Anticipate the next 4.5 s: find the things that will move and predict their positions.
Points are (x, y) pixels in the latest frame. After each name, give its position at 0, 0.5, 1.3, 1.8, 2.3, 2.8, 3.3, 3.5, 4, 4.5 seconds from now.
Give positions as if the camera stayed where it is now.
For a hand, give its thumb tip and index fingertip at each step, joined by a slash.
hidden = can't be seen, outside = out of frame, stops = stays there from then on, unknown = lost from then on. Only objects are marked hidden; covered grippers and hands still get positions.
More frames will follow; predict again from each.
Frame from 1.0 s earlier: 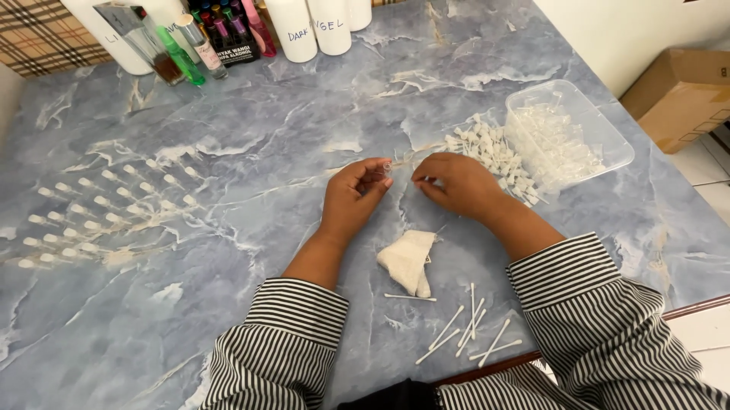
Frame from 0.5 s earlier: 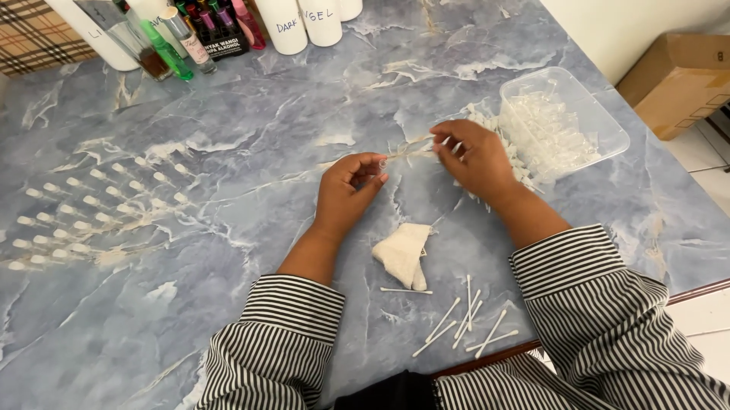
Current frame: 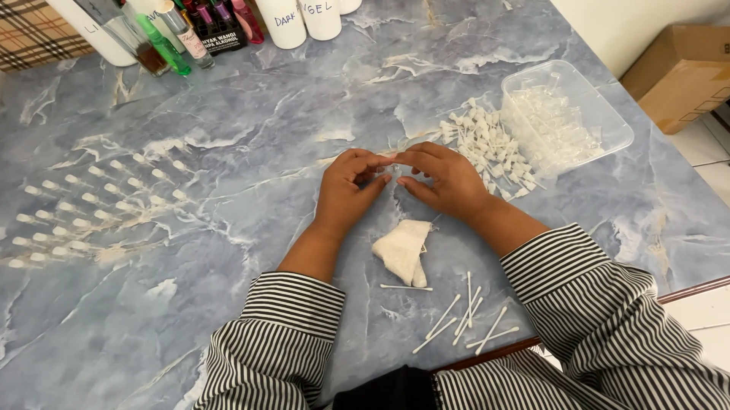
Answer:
left hand: (390, 176)/(390, 159) (391, 174)/(386, 152) (393, 175)/(388, 156) (388, 172)/(384, 156) (390, 173)/(388, 158) (392, 177)/(390, 162) (392, 177)/(387, 160) (392, 177)/(389, 160) (395, 178)/(391, 162) (404, 182)/(401, 168)

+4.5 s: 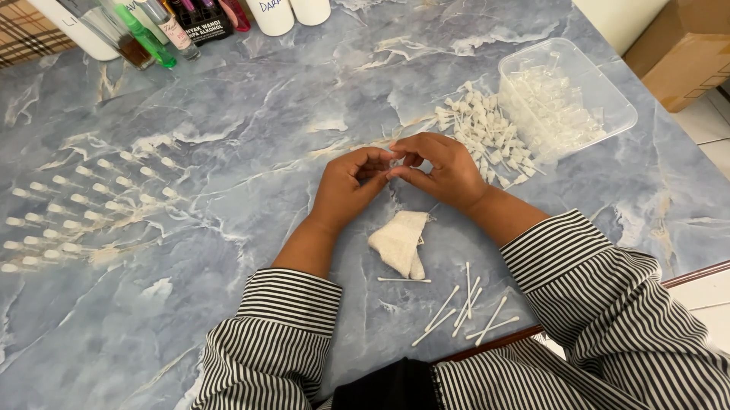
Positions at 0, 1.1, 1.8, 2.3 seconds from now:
small clear glass vial: (394, 163) (360, 136) (364, 143) (379, 148)
folded white cloth: (399, 240) (396, 243) (392, 199) (399, 160)
left hand: (398, 172)/(395, 157) (359, 146)/(359, 123) (368, 151)/(365, 132) (386, 161)/(384, 142)
right hand: (393, 166)/(394, 148) (401, 258)/(373, 229) (395, 194)/(392, 183) (402, 147)/(402, 135)

